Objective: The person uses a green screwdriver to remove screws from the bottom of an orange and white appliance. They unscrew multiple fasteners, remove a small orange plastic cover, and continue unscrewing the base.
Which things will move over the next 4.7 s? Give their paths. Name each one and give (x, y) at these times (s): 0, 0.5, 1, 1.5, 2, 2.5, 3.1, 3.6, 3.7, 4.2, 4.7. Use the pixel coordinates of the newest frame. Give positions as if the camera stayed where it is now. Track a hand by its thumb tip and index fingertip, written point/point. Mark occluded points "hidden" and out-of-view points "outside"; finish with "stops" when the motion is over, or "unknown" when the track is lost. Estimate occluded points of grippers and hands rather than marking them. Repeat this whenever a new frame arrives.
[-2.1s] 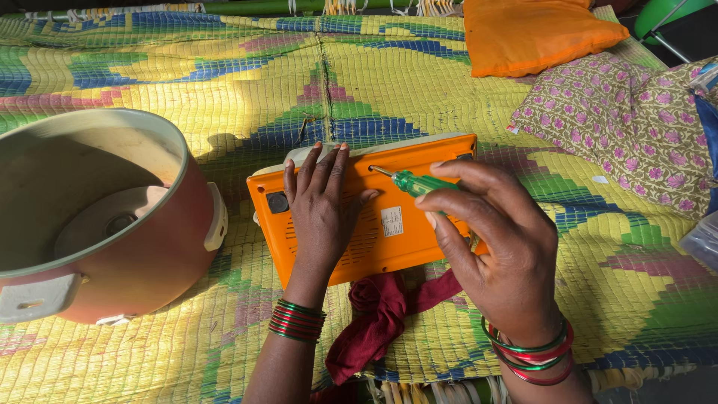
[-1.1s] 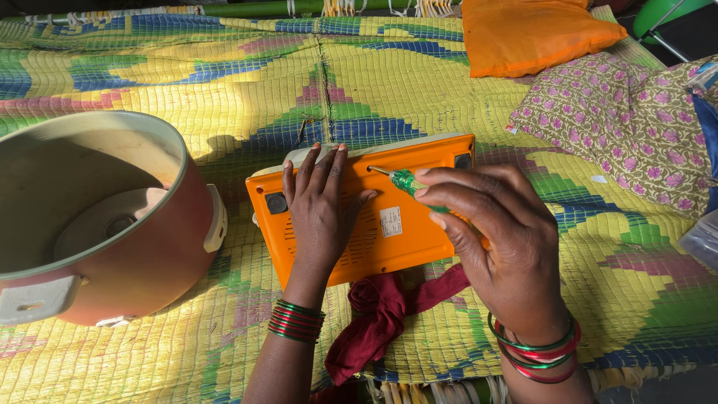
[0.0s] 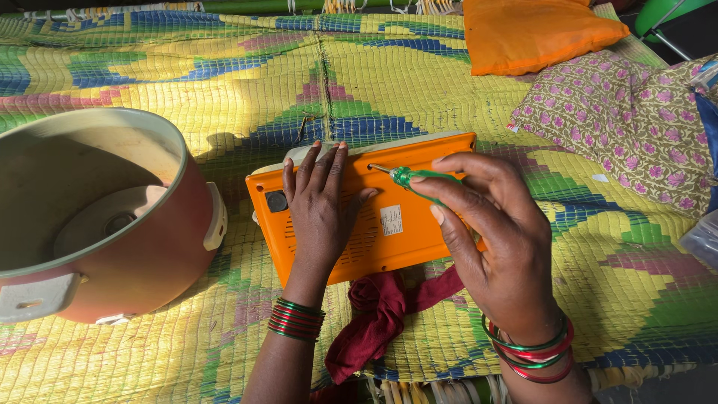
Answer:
green screwdriver: (413, 180) (416, 183) (414, 181) (415, 181) (415, 180) (415, 185) (423, 195) (512, 191) (542, 183) (504, 228) (409, 288)
left hand: (373, 189)/(340, 144) (374, 190)/(340, 144) (373, 190)/(340, 145) (374, 190)/(340, 144) (374, 189)/(340, 144) (374, 190)/(340, 146) (373, 190)/(340, 144) (374, 191)/(342, 146) (375, 190)/(342, 146) (375, 191)/(343, 146) (380, 204)/(359, 159)
right hand: (441, 209)/(423, 179) (424, 209)/(412, 192) (418, 218)/(430, 180) (436, 203)/(428, 175) (442, 211)/(425, 193) (418, 210)/(434, 168) (425, 217)/(434, 179) (518, 189)/(559, 154) (559, 176)/(601, 151) (527, 193)/(517, 170) (401, 244)/(385, 237)

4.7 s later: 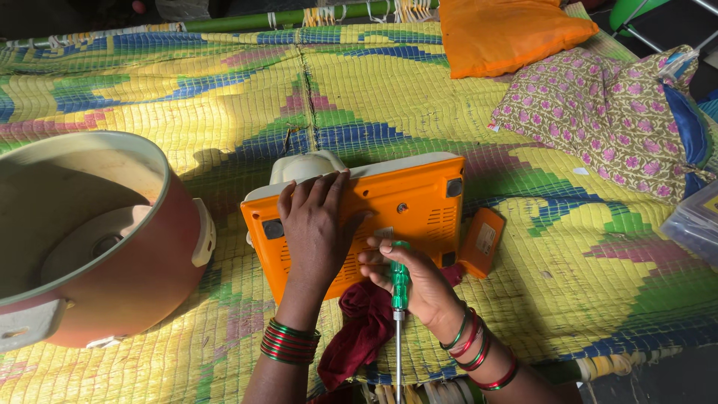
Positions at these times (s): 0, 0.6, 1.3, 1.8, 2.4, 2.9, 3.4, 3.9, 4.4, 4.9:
green screwdriver: (399, 292) (413, 282) (471, 232) (465, 250) (471, 229) (420, 186) (406, 186) (404, 188) (401, 186) (397, 187)
left hand: (366, 211)/(342, 168) (370, 215)/(344, 174) (367, 216)/(342, 173) (359, 221)/(335, 178) (365, 207)/(337, 165) (362, 199)/(334, 159) stops
right hand: (389, 249)/(374, 243) (417, 232)/(408, 233) (505, 225)/(508, 185) (475, 257)/(497, 231) (483, 244)/(522, 225) (415, 198)/(444, 169) (395, 198)/(422, 165) (394, 199)/(421, 172) (390, 196)/(415, 169) (382, 198)/(405, 172)

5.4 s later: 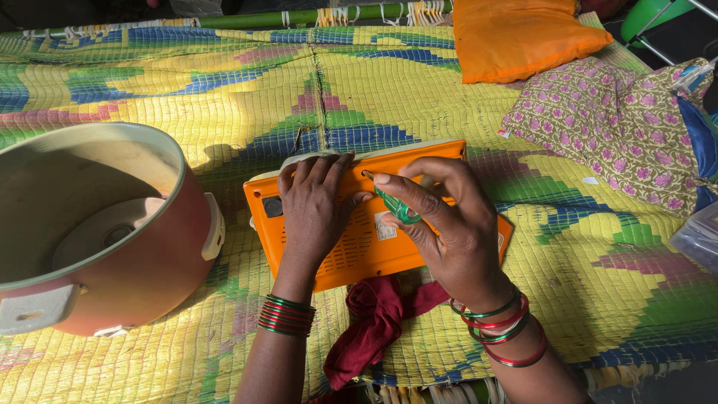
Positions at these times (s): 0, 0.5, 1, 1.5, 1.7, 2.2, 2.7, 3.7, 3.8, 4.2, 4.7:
green screwdriver: (393, 200) (395, 193) (399, 188) (403, 184) (406, 179) (401, 182) (402, 176) (404, 177) (407, 177) (400, 173) (403, 173)
left hand: (372, 193)/(348, 153) (374, 191)/(371, 157) (388, 188)/(385, 158) (387, 173)/(388, 167) (390, 175)/(388, 168) (381, 171)/(384, 167) (380, 171)/(387, 160) (378, 170)/(383, 165) stops
right hand: (386, 216)/(385, 176) (413, 209)/(390, 185) (417, 210)/(390, 193) (402, 209)/(403, 182) (406, 202)/(402, 180) (413, 202)/(415, 173) (419, 194)/(413, 169) (407, 201)/(426, 164) (404, 195)/(432, 158) (419, 185)/(412, 168) (418, 191)/(419, 181)

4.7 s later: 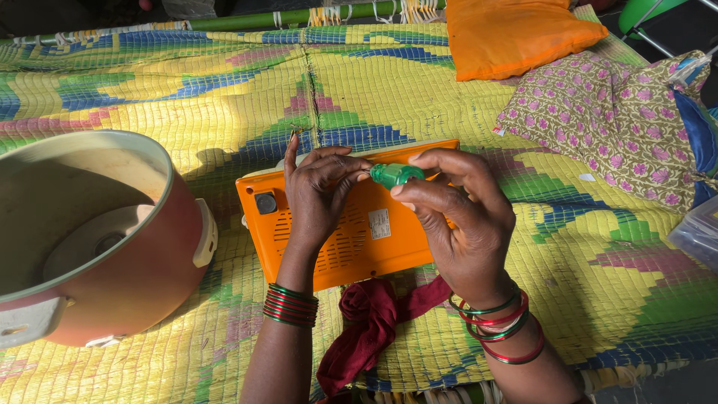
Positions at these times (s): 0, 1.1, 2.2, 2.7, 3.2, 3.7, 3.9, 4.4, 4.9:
left hand: (366, 172)/(369, 163) (366, 172)/(369, 164) (368, 176)/(371, 166) (367, 175)/(369, 167) (364, 175)/(367, 166) (359, 176)/(372, 165) (362, 175)/(367, 169) (342, 165)/(347, 129) (340, 170)/(346, 131)
right hand: (404, 194)/(404, 185) (394, 193)/(404, 159) (401, 189)/(416, 160) (389, 193)/(418, 160) (388, 209)/(394, 178) (397, 200)/(394, 172) (385, 206)/(394, 170) (400, 188)/(415, 151) (381, 201)/(387, 171)

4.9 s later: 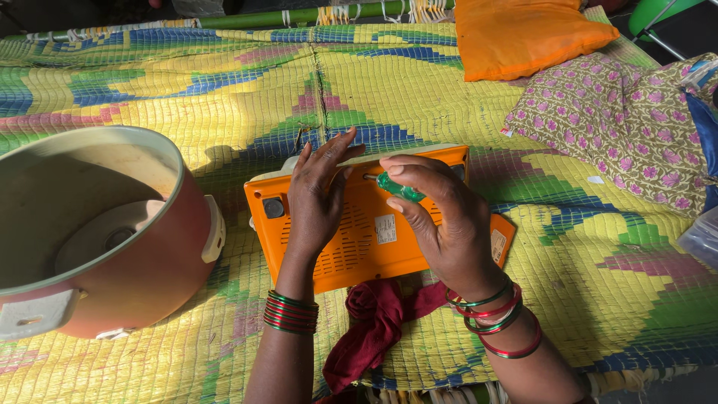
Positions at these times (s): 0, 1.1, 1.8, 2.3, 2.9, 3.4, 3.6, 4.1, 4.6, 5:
green screwdriver: (395, 185) (598, 175) (481, 220) (465, 209) (460, 214) (530, 200) (545, 184) (631, 133) (565, 163) (531, 164)
orange and white appliance: (360, 217) (356, 221) (346, 228) (340, 227) (339, 230) (348, 214) (352, 217) (340, 219) (331, 232) (332, 229)
left hand: (347, 169)/(354, 130) (363, 173)/(341, 171) (335, 184)/(326, 177) (341, 191)/(323, 162) (442, 211)/(401, 157) (450, 188)/(412, 146) (457, 192)/(418, 146) (438, 192)/(400, 146) (425, 219)/(394, 167) (433, 213)/(400, 163)
right hand: (390, 200)/(397, 170) (604, 165)/(666, 141) (462, 194)/(463, 170) (440, 211)/(442, 197) (439, 215)/(447, 203) (536, 189)/(549, 160) (558, 173)/(574, 152) (632, 133)/(668, 108) (561, 168)/(601, 129) (520, 176)/(551, 134)

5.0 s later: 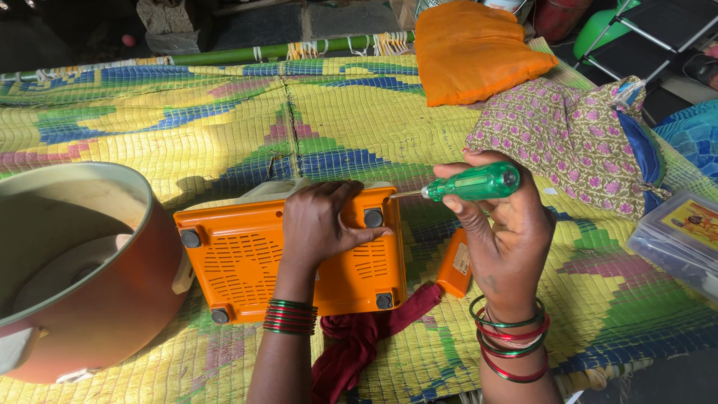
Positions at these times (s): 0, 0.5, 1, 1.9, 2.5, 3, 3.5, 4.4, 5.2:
green screwdriver: (457, 186) (457, 226) (452, 229) (443, 230) (444, 227) (443, 232) (447, 220) (441, 222) (446, 216)
left hand: (389, 232)/(357, 187) (396, 226)/(364, 186) (400, 226)/(367, 188) stops
right hand: (448, 197)/(471, 159) (447, 231)/(473, 208) (442, 234)/(466, 213) (434, 233)/(452, 210) (434, 237)/(442, 215) (436, 233)/(443, 218) (438, 232)/(465, 221) (440, 244)/(447, 245) (447, 237)/(466, 228)

